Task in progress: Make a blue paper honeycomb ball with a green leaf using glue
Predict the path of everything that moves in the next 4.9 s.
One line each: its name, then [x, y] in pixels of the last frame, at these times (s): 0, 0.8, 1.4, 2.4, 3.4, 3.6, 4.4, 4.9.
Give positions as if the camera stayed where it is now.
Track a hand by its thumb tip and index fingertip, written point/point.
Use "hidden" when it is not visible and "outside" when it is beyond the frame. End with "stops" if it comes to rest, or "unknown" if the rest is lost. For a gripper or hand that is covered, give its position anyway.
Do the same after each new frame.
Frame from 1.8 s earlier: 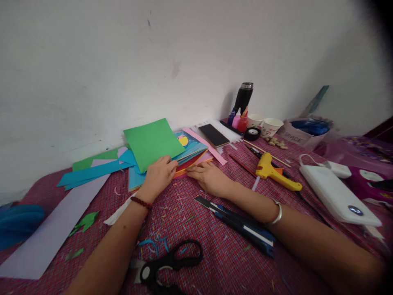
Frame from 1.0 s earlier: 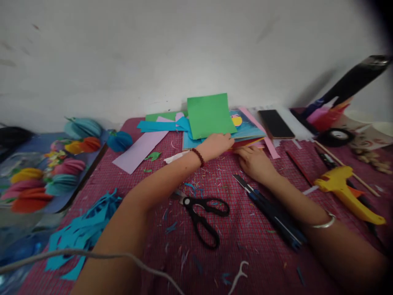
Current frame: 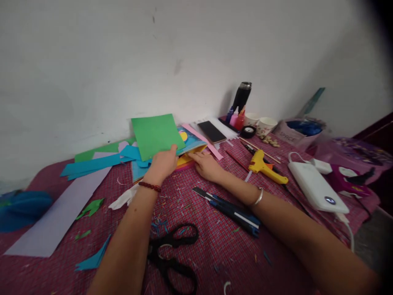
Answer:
left hand: [178, 157]/[175, 150] [175, 159]/[180, 159] [180, 158]/[178, 161] [177, 156]/[173, 160] [180, 161]/[176, 160] stops
right hand: [197, 164]/[186, 154] [201, 160]/[192, 156] [199, 161]/[190, 151] [199, 156]/[193, 139] [197, 160]/[190, 151] [199, 157]/[190, 150] [200, 156]/[193, 153] [204, 154]/[197, 146]

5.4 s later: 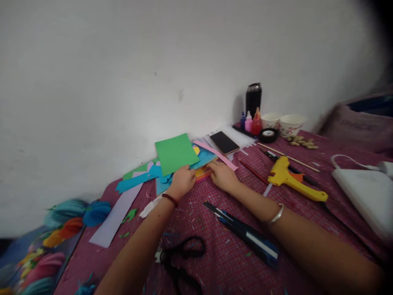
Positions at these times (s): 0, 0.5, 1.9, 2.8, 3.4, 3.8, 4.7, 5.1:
stack of colored paper sheets: [192, 166] [185, 174] stops
left hand: [198, 176]/[196, 171] [170, 163]/[168, 158] [139, 225]/[141, 217] [62, 215]/[63, 210] [88, 206]/[89, 203] unknown
right hand: [213, 172]/[206, 168] [211, 175]/[210, 176] [184, 246]/[181, 249] [124, 210]/[120, 208] [92, 211]/[91, 206] [90, 209]/[93, 203] [183, 178]/[181, 177] [175, 185]/[175, 175]

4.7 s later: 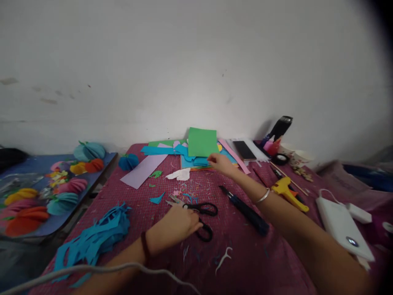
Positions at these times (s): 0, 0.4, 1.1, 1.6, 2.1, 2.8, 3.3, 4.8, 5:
black-handled scissors: [196, 212] [196, 212] [196, 212] [196, 212] [196, 212] [194, 211] [216, 195] [236, 189] [236, 189]
bunch of blue paper half-circles: [200, 161] [198, 161] [199, 160] [181, 191] [177, 198] [171, 210] [169, 208] [209, 199] [208, 202]
left hand: [201, 223]/[194, 225] [189, 214]/[186, 218] [186, 215]/[187, 220] [179, 200]/[177, 194] unknown
right hand: [210, 162]/[207, 161] [198, 165]/[198, 158] [200, 160]/[200, 157] [185, 191]/[186, 194] [190, 206]/[186, 197] [200, 220]/[197, 205] [221, 203]/[217, 192] [215, 201]/[216, 202] [214, 205]/[215, 205]

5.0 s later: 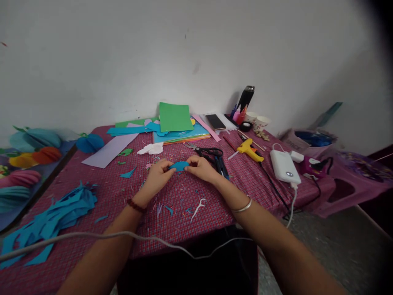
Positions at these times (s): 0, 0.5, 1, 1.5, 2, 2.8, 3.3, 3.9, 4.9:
bunch of blue paper half-circles: [179, 166] [179, 171] [179, 169] [180, 172] [174, 161] [185, 161] [184, 161] [181, 164] [181, 168]
left hand: [175, 170]/[175, 172] [174, 178]/[179, 168] [167, 175]/[173, 166] [181, 176]/[181, 176] [178, 165]/[173, 168] [175, 160]/[180, 164] [182, 165]/[183, 168] [177, 164]/[178, 157] [183, 170]/[184, 170]
right hand: [185, 169]/[187, 169] [187, 174]/[184, 171] [187, 172]/[186, 173] [186, 174]/[185, 174] [179, 170]/[184, 168] [186, 159]/[190, 163] [185, 160]/[189, 164] [185, 162]/[188, 166] [183, 163]/[188, 173]

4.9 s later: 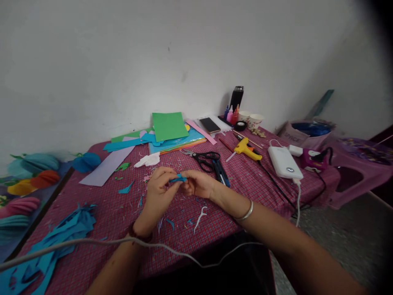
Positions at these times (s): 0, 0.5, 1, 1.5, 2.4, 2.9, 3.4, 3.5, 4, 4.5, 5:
bunch of blue paper half-circles: [178, 179] [179, 180] [178, 179] [179, 178] [174, 176] [169, 171] [177, 170] [177, 170] [175, 170] [172, 171] [174, 169]
left hand: [180, 180]/[181, 180] [182, 189]/[181, 181] [166, 181]/[175, 180] [179, 186]/[178, 180] [174, 176]/[173, 176] [160, 169]/[160, 172] [170, 173]/[170, 176] [170, 174]/[170, 178] [169, 173]/[168, 172] [170, 174]/[166, 171] [171, 175]/[168, 174]
right hand: [180, 172]/[186, 182] [181, 170]/[183, 179] [181, 174]/[182, 180] [182, 172]/[183, 180] [176, 184]/[179, 186] [179, 175]/[181, 177] [183, 167]/[186, 170] [184, 165]/[187, 168] [183, 166]/[187, 168] [186, 163]/[189, 165] [186, 163]/[186, 163]

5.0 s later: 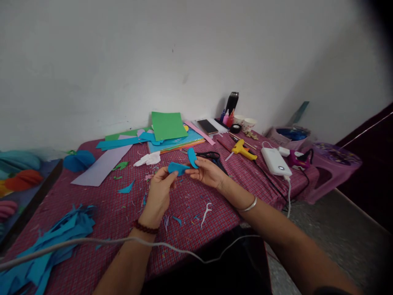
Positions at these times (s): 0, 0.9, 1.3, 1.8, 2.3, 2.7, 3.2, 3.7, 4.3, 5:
bunch of blue paper half-circles: [180, 166] [179, 168] [181, 176] [179, 173] [186, 172] [180, 172] [182, 170] [180, 172] [181, 176] [177, 180]
left hand: [179, 172]/[175, 171] [178, 171]/[172, 163] [184, 176]/[181, 170] [182, 173]/[178, 172] [190, 179]/[184, 171] [181, 173]/[177, 171] [183, 174]/[178, 176] [184, 174]/[179, 171] [177, 176]/[180, 176] [177, 183]/[183, 173]
right hand: [192, 160]/[191, 161] [189, 168]/[190, 167] [188, 178]/[186, 174] [189, 176]/[186, 169] [192, 168]/[191, 166] [191, 168]/[191, 166] [189, 170]/[187, 167] [186, 172]/[183, 173] [188, 175]/[184, 169] [183, 184]/[182, 180]

